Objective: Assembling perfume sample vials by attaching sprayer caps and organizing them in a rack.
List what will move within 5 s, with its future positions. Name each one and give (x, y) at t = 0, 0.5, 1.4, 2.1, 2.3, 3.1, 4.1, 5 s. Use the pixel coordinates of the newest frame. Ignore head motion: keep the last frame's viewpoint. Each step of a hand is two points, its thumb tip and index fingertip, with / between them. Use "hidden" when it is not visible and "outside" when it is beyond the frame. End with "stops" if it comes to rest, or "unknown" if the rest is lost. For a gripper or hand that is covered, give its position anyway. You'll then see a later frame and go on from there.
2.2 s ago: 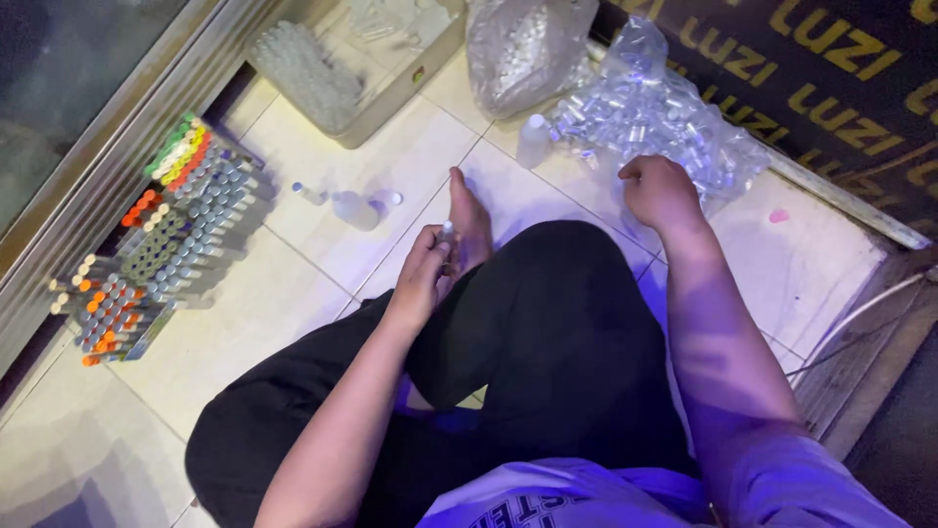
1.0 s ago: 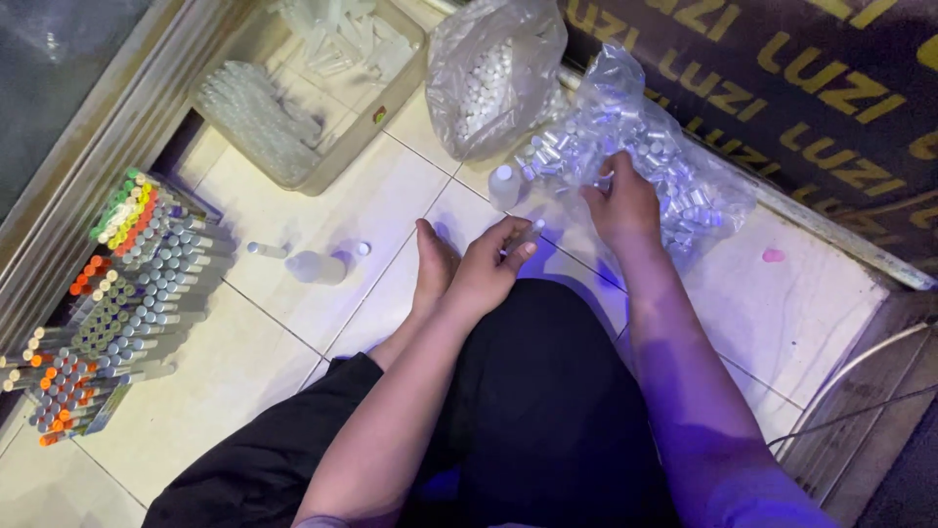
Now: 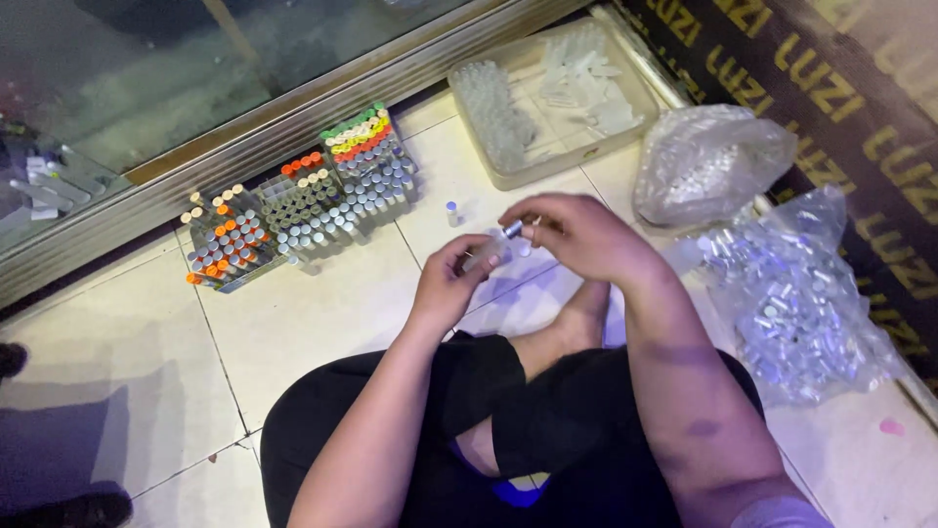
clear glass perfume vial: (482, 255) (484, 252) (488, 253) (487, 256) (490, 256) (487, 257) (529, 222) (499, 239)
shiny silver vial cap: (514, 229) (510, 241) (516, 242) (512, 247) (515, 246) (509, 249) (553, 215) (530, 234)
left hand: (500, 259)/(497, 240) (503, 259)/(501, 234) (506, 261)/(502, 234) (507, 262)/(503, 236) (507, 262)/(503, 236) (502, 263)/(489, 250) (418, 212)/(437, 214) (412, 213)/(453, 205)
right hand: (527, 235)/(506, 219) (519, 236)/(514, 237) (519, 229)/(523, 250) (515, 242)/(516, 240) (517, 245)/(515, 239) (512, 243)/(510, 253) (516, 222)/(516, 216) (504, 252)/(495, 236)

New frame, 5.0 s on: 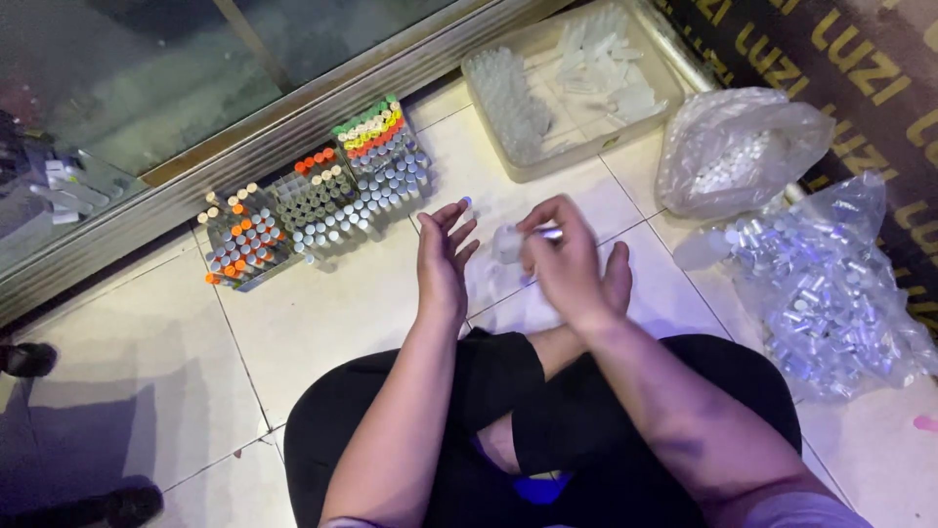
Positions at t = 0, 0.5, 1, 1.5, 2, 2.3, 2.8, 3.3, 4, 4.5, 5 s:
clear glass perfume vial: (517, 239) (510, 246) (487, 267) (523, 243) (490, 283) (498, 273) (509, 257) (526, 243) (486, 277) (542, 233) (565, 210)
shiny silver vial cap: (550, 233) (543, 239) (511, 260) (556, 240) (511, 279) (523, 271) (533, 254) (563, 250) (510, 275) (573, 234) (602, 203)
left hand: (427, 215)/(468, 204) (424, 217)/(476, 210) (436, 214)/(492, 215) (430, 210)/(486, 210) (442, 210)/(505, 208) (440, 216)/(500, 217) (436, 211)/(497, 210) (425, 216)/(498, 212) (414, 218)/(497, 211) (393, 213)/(468, 198) (392, 205)/(463, 181)
right hand: (522, 252)/(513, 235) (519, 247)/(514, 227) (500, 256)/(498, 244) (523, 246)/(531, 221) (495, 275)/(485, 260) (500, 262)/(491, 249) (503, 254)/(502, 236) (525, 254)/(525, 239) (500, 265)/(500, 256) (509, 262)/(517, 246) (557, 215)/(571, 192)

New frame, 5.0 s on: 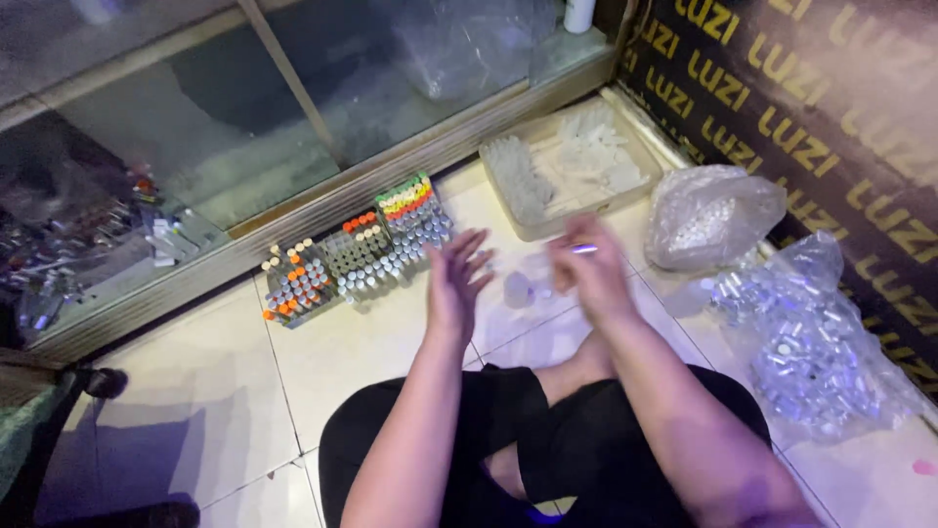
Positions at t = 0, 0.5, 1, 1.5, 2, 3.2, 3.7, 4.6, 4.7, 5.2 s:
clear glass perfume vial: (555, 255) (513, 293) (575, 281) (526, 300) (548, 274) (516, 291) (531, 314) (508, 338) (520, 329) (542, 301)
shiny silver vial cap: (583, 249) (542, 285) (602, 273) (554, 296) (575, 271) (546, 291) (557, 308) (535, 337) (544, 326) (567, 299)
left hand: (425, 248)/(478, 234) (455, 249)/(497, 239) (461, 261)/(480, 252) (478, 249)/(512, 244) (441, 252)/(474, 238) (467, 251)/(498, 239) (453, 268)/(480, 251) (473, 274)/(510, 269) (478, 288)/(519, 284) (485, 286)/(518, 295)
right hand: (549, 259)/(559, 242) (534, 277)/(538, 269) (550, 282)/(549, 277) (558, 270)/(571, 261) (540, 270)/(559, 263) (516, 289)/(529, 280) (530, 301)/(545, 291) (510, 322)/(515, 328) (522, 311)/(533, 311) (508, 314)/(506, 306)

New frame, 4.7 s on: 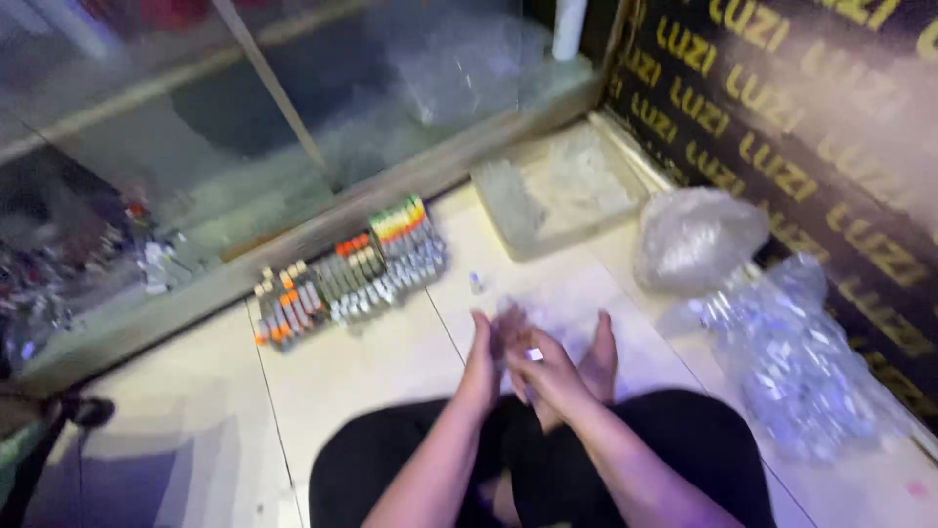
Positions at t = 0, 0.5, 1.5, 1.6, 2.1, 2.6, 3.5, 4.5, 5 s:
clear glass perfume vial: (511, 356) (533, 328) (523, 334) (515, 324) (500, 364) (542, 329) (508, 361) (506, 340) (504, 345)
shiny silver vial cap: (535, 353) (557, 326) (549, 329) (542, 315) (524, 359) (564, 323) (533, 358) (529, 342) (527, 344)
left hand: (469, 316)/(510, 311) (476, 313)/(509, 322) (446, 290)/(491, 285) (461, 291)/(506, 302) (467, 310)/(509, 307) (459, 307)/(487, 299) (477, 301)/(524, 304) (451, 298)/(502, 288) (477, 287)/(522, 289)
right hand: (513, 338)/(524, 338) (500, 342)/(498, 333) (519, 319)/(532, 310) (506, 325)/(513, 317) (502, 359)/(511, 349) (532, 331)/(545, 328) (498, 345)/(506, 340) (518, 334)/(519, 330) (506, 334)/(515, 326)

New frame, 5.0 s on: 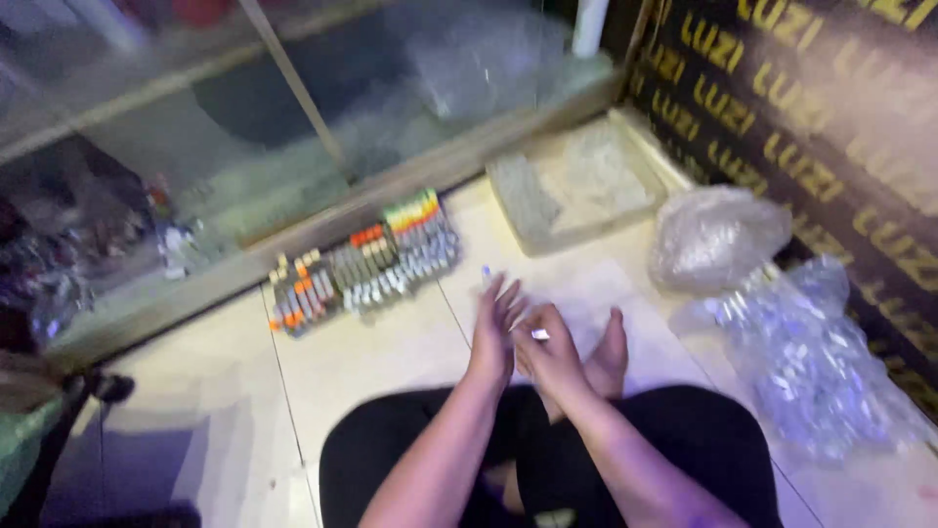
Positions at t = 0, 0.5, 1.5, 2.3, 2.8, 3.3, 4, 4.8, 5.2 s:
clear glass perfume vial: (516, 334) (543, 345) (519, 321) (528, 323) (553, 293) (521, 323) (527, 317) (523, 311) (518, 309)
shiny silver vial cap: (539, 334) (566, 338) (542, 319) (552, 321) (578, 288) (553, 326) (558, 316) (548, 308) (545, 304)
left hand: (490, 277)/(535, 279) (479, 283)/(514, 285) (483, 284)/(523, 282) (478, 274)/(513, 274) (460, 264)/(493, 254) (495, 276)/(517, 264) (455, 276)/(515, 278) (479, 279)/(487, 264) (492, 260)/(515, 255)
right hand: (518, 323)/(527, 316) (584, 304)/(550, 319) (521, 320)/(538, 321) (520, 329)/(542, 324) (580, 296)/(560, 306) (510, 315)/(533, 322) (520, 312)/(539, 318) (521, 298)/(534, 307) (509, 311)/(526, 316)

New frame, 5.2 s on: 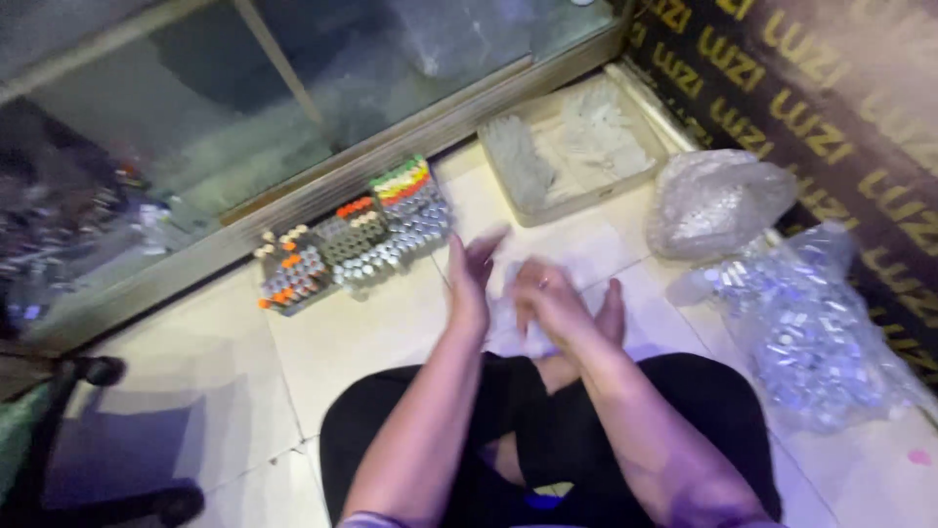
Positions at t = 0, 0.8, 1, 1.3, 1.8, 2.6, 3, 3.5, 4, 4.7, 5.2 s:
clear glass perfume vial: (514, 289) (499, 255) (496, 246) (505, 255) (522, 271) (513, 277) (513, 283) (512, 275) (503, 269) (497, 269) (496, 271)
shiny silver vial cap: (542, 283) (520, 243) (515, 233) (528, 241) (551, 256) hidden hidden (607, 219) hidden hidden hidden
left hand: (487, 239)/(511, 232) (484, 213)/(504, 203) (457, 208)/(495, 190) (473, 221)/(488, 209) (495, 261)/(489, 236) (504, 277)/(514, 292) (508, 281)/(519, 296) (503, 277)/(519, 289) (501, 275)/(506, 269) (502, 280)/(485, 280) (515, 283)/(497, 272)
right hand: (506, 291)/(523, 296) (504, 257)/(522, 261) (511, 257)/(527, 259) (503, 261)/(516, 262) (536, 255)/(535, 245) (526, 268)/(524, 270) (522, 266)/(527, 254) (587, 222)/(585, 213) (519, 292)/(500, 254) (513, 302)/(496, 251) (511, 310)/(494, 260)

